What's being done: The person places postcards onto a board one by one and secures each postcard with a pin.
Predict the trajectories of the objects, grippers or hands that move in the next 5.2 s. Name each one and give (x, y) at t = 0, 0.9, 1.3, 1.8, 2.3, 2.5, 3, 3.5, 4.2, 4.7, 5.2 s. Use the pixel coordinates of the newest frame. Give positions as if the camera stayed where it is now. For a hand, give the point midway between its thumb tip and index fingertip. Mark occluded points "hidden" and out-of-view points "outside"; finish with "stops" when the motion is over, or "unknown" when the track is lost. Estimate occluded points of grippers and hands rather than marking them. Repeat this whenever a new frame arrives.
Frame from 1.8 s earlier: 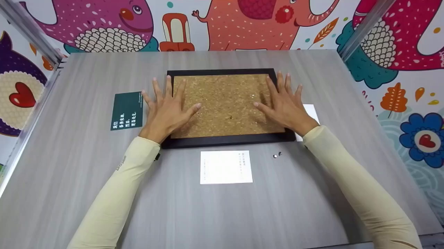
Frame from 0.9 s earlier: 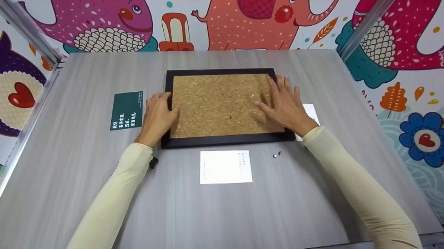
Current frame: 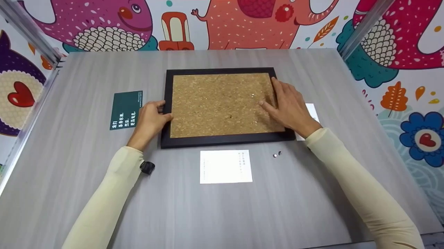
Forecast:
right hand: (267, 93) (285, 98) (293, 102) (298, 107) (300, 113) (301, 114) (304, 117) (305, 116) (317, 105) stops

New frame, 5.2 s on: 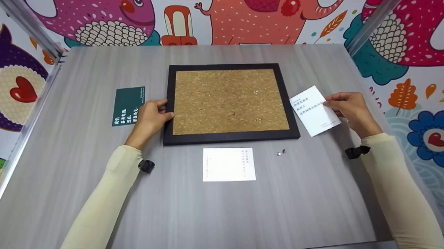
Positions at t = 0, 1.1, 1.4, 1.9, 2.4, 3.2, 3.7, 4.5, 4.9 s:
white postcard with dark horizontal text: (315, 111) (303, 98) (299, 98) (292, 97) (285, 95) (270, 93) (262, 91) (247, 91) (240, 92)
right hand: (325, 103) (314, 98) (310, 98) (304, 97) (297, 96) (283, 94) (275, 93) (259, 91) (252, 93)

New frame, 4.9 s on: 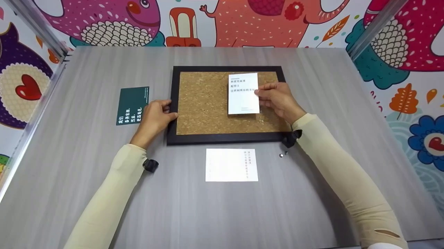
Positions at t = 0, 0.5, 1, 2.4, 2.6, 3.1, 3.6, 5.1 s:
white postcard with dark horizontal text: (243, 93) (235, 93) (229, 93) (217, 88) (215, 88) (211, 89) (207, 89) (198, 92)
right hand: (255, 94) (247, 94) (242, 93) (229, 89) (227, 89) (222, 89) (219, 89) (210, 93)

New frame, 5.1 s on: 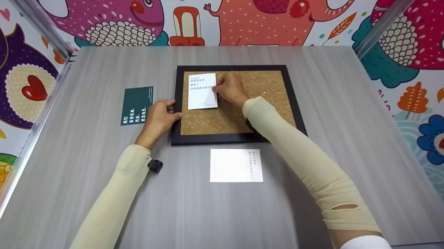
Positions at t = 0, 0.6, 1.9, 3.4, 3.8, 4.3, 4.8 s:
right hand: (214, 92) (214, 93) (230, 93) (254, 105) (258, 112) (264, 120) (270, 126)

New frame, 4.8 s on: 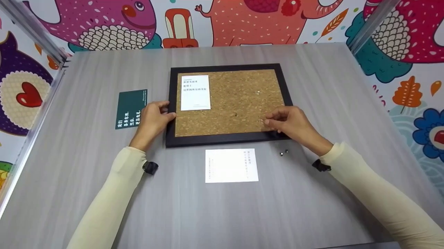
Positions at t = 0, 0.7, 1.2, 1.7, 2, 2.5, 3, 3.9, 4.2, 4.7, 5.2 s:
small metal thumbtack: (287, 151) (287, 151) (287, 151) (287, 151) (287, 151) (287, 151) (287, 151) (276, 135) (267, 129) (256, 120) (251, 112)
left hand: (171, 111) (178, 103) (184, 102) (187, 105) stops
right hand: (265, 125) (274, 131) (280, 139) (281, 148) (281, 153) (283, 157) (285, 159) (277, 138) (267, 133) (256, 125) (252, 117)

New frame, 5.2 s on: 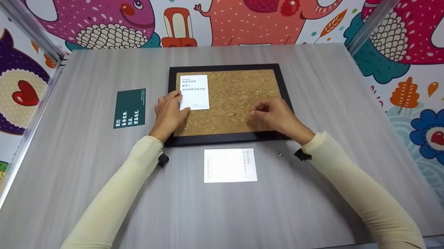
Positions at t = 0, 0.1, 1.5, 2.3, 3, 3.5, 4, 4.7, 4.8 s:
small metal thumbtack: (250, 112) (249, 111) (238, 102) (233, 99) (228, 97) (226, 94) (226, 92) stops
right hand: (251, 117) (250, 116) (240, 106) (234, 103) (229, 101) (226, 98) (226, 96) stops

